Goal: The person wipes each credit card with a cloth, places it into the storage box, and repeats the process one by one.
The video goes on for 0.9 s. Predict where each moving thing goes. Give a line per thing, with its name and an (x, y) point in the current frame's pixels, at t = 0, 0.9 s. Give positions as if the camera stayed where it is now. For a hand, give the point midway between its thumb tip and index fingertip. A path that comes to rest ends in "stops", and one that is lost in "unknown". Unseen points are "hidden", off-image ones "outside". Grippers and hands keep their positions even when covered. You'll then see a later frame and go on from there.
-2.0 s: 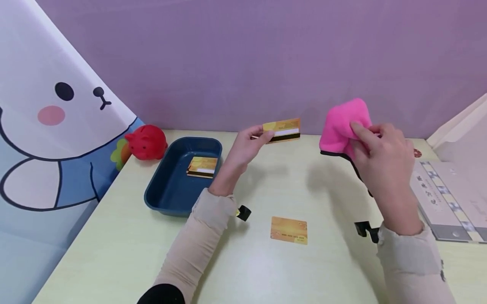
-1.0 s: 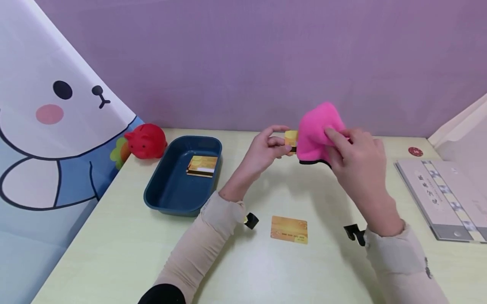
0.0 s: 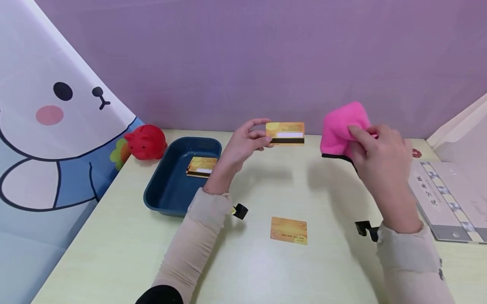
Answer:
pink cloth with black trim: (345, 131) (315, 141)
gold credit card: (285, 133) (290, 145)
left hand: (270, 130) (289, 141)
right hand: (352, 134) (320, 145)

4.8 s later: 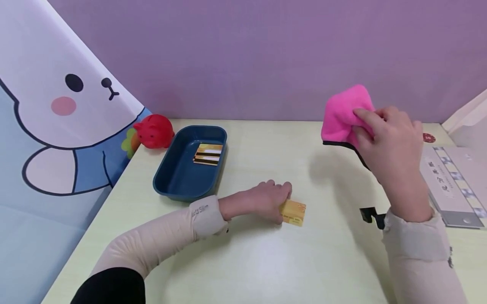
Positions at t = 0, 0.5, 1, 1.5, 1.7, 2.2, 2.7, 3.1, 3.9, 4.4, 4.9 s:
pink cloth with black trim: (346, 117) (359, 113) (347, 117) (313, 131) (313, 132) (349, 119) (318, 127) (316, 130) (350, 120) stops
gold credit card: (291, 212) (287, 142) (293, 127) (290, 137) (290, 136) (290, 125) (292, 134) (291, 134) (294, 121) (295, 124) (290, 128)
left hand: (283, 211) (284, 144) (279, 122) (289, 131) (287, 130) (275, 118) (288, 127) (290, 127) (279, 122) (280, 125) (279, 126)
right hand: (356, 116) (369, 113) (355, 117) (319, 134) (320, 135) (354, 122) (324, 131) (322, 134) (359, 122) stops

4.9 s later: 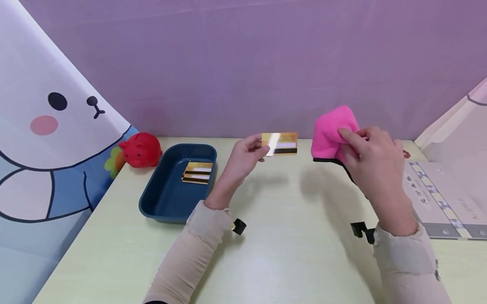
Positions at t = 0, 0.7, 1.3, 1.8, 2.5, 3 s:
pink cloth with black trim: (334, 134) (304, 149) (332, 140) (307, 146) (304, 148) hidden
gold credit card: (279, 144) (280, 153) (278, 141) (281, 151) (280, 151) hidden
left hand: (268, 142) (279, 149) (264, 138) (276, 147) (279, 147) unknown
right hand: (341, 137) (308, 152) (338, 141) (314, 149) (309, 152) unknown

